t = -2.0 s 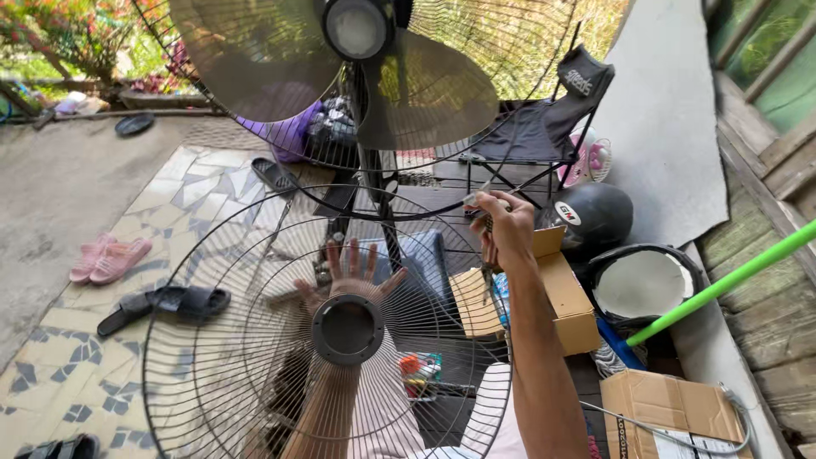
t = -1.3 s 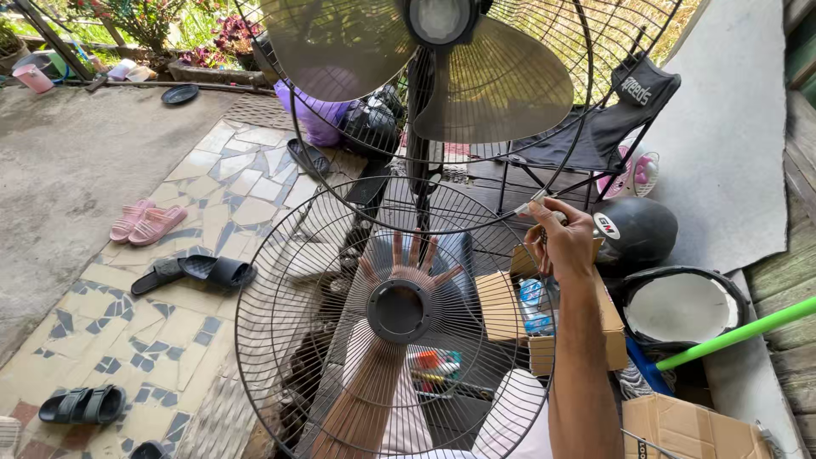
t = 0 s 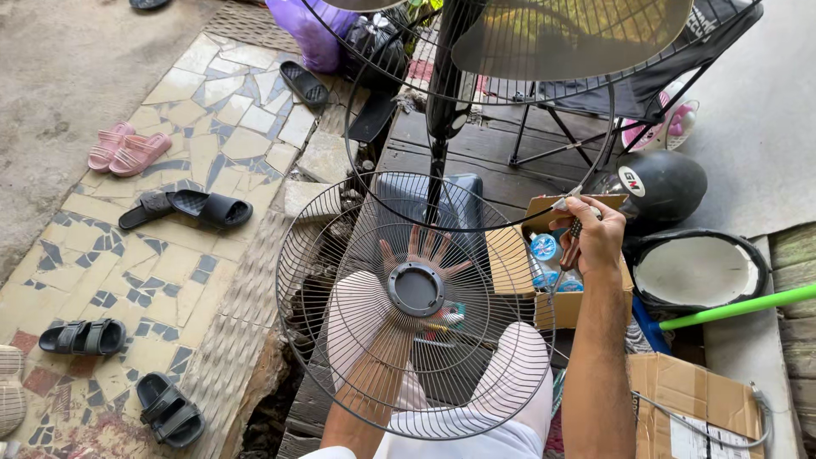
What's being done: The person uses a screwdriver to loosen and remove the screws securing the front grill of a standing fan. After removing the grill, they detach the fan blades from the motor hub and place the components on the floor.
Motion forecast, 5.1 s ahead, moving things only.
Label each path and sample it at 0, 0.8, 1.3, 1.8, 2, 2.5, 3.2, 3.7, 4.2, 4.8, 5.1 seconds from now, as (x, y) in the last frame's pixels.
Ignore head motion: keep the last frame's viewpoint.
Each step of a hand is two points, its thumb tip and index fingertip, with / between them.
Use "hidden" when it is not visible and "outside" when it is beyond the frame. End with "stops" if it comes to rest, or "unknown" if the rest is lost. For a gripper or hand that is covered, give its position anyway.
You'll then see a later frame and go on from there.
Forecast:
round wire front fan grill: (416, 293) (446, 310) (456, 297) (457, 290) (457, 284) (473, 251) (485, 217) (473, 232) (467, 242) (463, 244) (475, 238)
thin black grill retaining ring: (479, 117) (528, 198) (512, 221) (511, 219) (509, 214) (517, 205) stops
red and white handled screwdriver: (569, 252) (577, 313) (565, 333) (566, 344) (573, 340) (575, 327) (566, 300) (558, 299) (556, 308) (571, 313) (577, 328)
left hand: (394, 238)/(433, 221) (425, 266)/(455, 257) (414, 273)/(431, 260) (404, 279)/(419, 265) (410, 272)/(430, 256) (412, 252)/(432, 242) (444, 231)/(443, 241) (443, 247)/(433, 265) (440, 260)/(425, 274) (450, 267)/(438, 276) (455, 264)/(450, 269)
right hand: (572, 200)/(571, 197) (588, 271)/(581, 273) (556, 293)/(550, 297) (546, 299)/(544, 306) (544, 299)/(541, 302) (568, 297)/(563, 298) (580, 252)/(569, 261) (565, 247)/(556, 261) (555, 257)/(553, 264) (571, 261)/(569, 268) (569, 271)/(568, 275)

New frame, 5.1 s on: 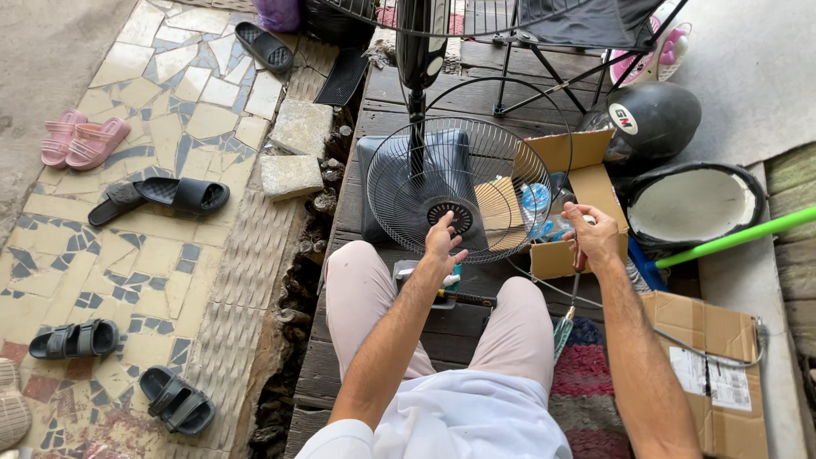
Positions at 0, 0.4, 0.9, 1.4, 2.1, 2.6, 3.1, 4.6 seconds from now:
red and white handled screwdriver: (579, 263) (569, 260) (531, 238) (508, 249) (484, 276) (484, 280) (477, 285) (500, 307)
clear plastic tray of tools: (427, 282) (427, 282) (427, 282) (427, 282) (442, 285) (437, 287) (433, 284) (469, 292)
left hand: (449, 213)/(446, 219) (452, 216)/(455, 222) (472, 247)/(469, 260) (463, 270)/(454, 266) (442, 280)/(442, 271) (423, 286)/(423, 277) (408, 297)/(405, 269) (450, 291)/(431, 270)
right hand: (568, 206)/(567, 210) (544, 213)/(544, 213) (506, 235)/(510, 235) (490, 256)/(495, 252) (499, 291)/(488, 276) (498, 294)/(490, 280) (490, 293)/(477, 279) (500, 280)/(507, 284)

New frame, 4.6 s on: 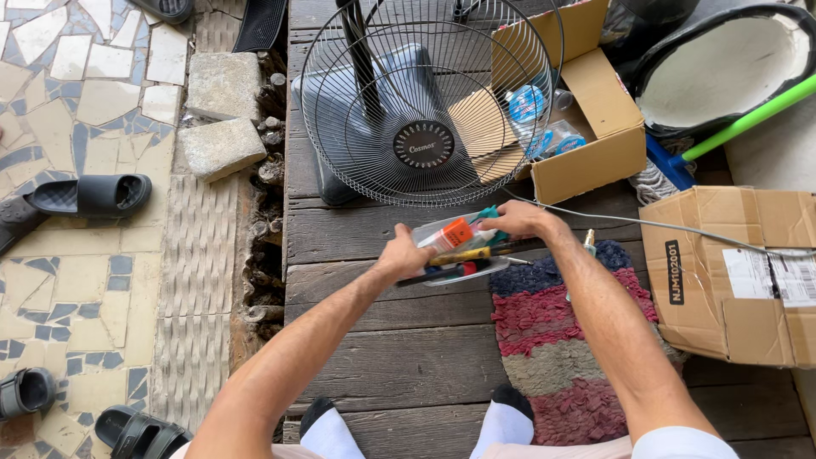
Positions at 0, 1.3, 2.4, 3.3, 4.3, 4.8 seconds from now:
round wire front fan grill: (427, 102) (427, 102) (427, 102) (282, 225) (258, 226) (267, 230)
clear plastic tray of tools: (453, 249) (556, 224) (570, 227) stops
left hand: (430, 252)/(405, 234) (530, 225)/(509, 201) (367, 152)/(344, 137) (144, 257)/(188, 256) (236, 292)/(241, 303) (270, 301)/(275, 304)
right hand: (484, 229)/(494, 232) (588, 215)/(602, 213) (536, 103)/(536, 100) (352, 217)/(350, 192) (323, 236)/(318, 241) (324, 248)/(322, 251)

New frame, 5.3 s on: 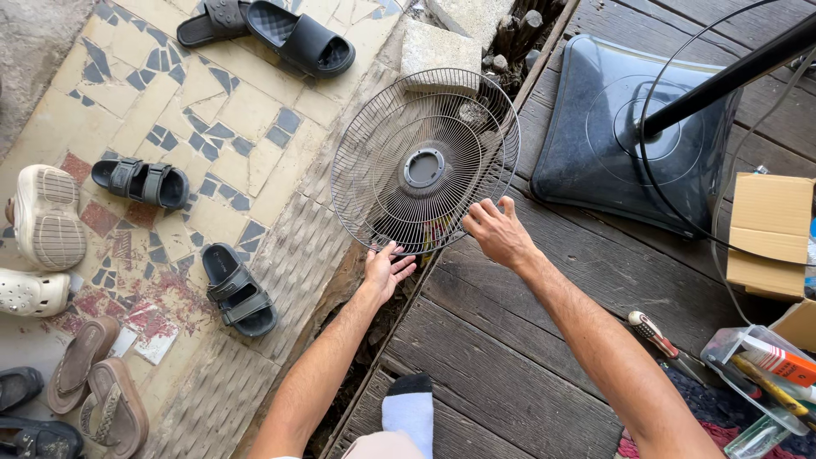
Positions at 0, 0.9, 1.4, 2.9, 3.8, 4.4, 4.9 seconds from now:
round wire front fan grill: (425, 164) (463, 210) stops
left hand: (391, 243)/(380, 245) (525, 253)/(514, 245) (735, 275)/(715, 251) unknown
right hand: (479, 224)/(469, 222) (557, 243)/(559, 221) (759, 286)/(781, 263) unknown

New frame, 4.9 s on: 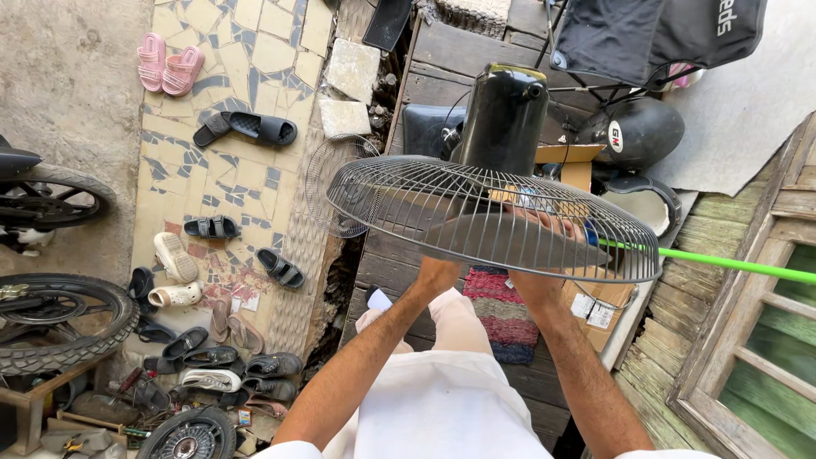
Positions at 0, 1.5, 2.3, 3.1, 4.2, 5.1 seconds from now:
three-blade fan propeller: (491, 235) (477, 219) (484, 227) (485, 218) (499, 219) (491, 223)
left hand: (463, 248)/(468, 239) (470, 222)/(478, 228) (466, 234)/(468, 220) (473, 230)/(470, 228) (503, 148)/(490, 138) (504, 177)/(531, 80)
right hand: (510, 234)/(513, 212) (494, 223)/(503, 209) (497, 226)/(498, 213) (490, 232)/(497, 210) (485, 230)/(479, 202) (480, 222)/(471, 195)

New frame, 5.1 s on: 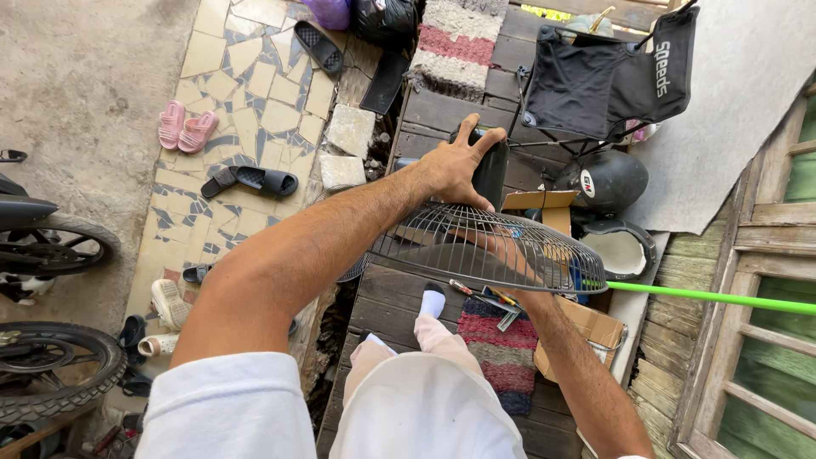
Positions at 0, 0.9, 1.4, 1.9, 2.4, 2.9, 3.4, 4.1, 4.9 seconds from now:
three-blade fan propeller: (474, 258) (478, 265) (476, 253) (492, 263) (459, 248) (462, 256) (464, 275) (463, 274) (466, 258)
round grey blade cap nut: hidden hidden hidden hidden (457, 262) (452, 274) (449, 288) (454, 288) (460, 270)
left hand: (485, 216)/(505, 134) (485, 220)/(501, 138) (498, 239)/(487, 190) (488, 276)/(474, 243) (468, 289)/(444, 276) (474, 264)/(447, 251) (472, 278)/(443, 265) (485, 278)/(441, 270) (471, 274)/(464, 274)
right hand: (465, 258)/(458, 233) (480, 260)/(477, 238) (470, 263)/(469, 245) (462, 283)/(465, 262) (458, 268)/(464, 235) (485, 282)/(477, 240) (505, 300)/(506, 256) (482, 340)/(479, 325) (496, 255)/(489, 246)

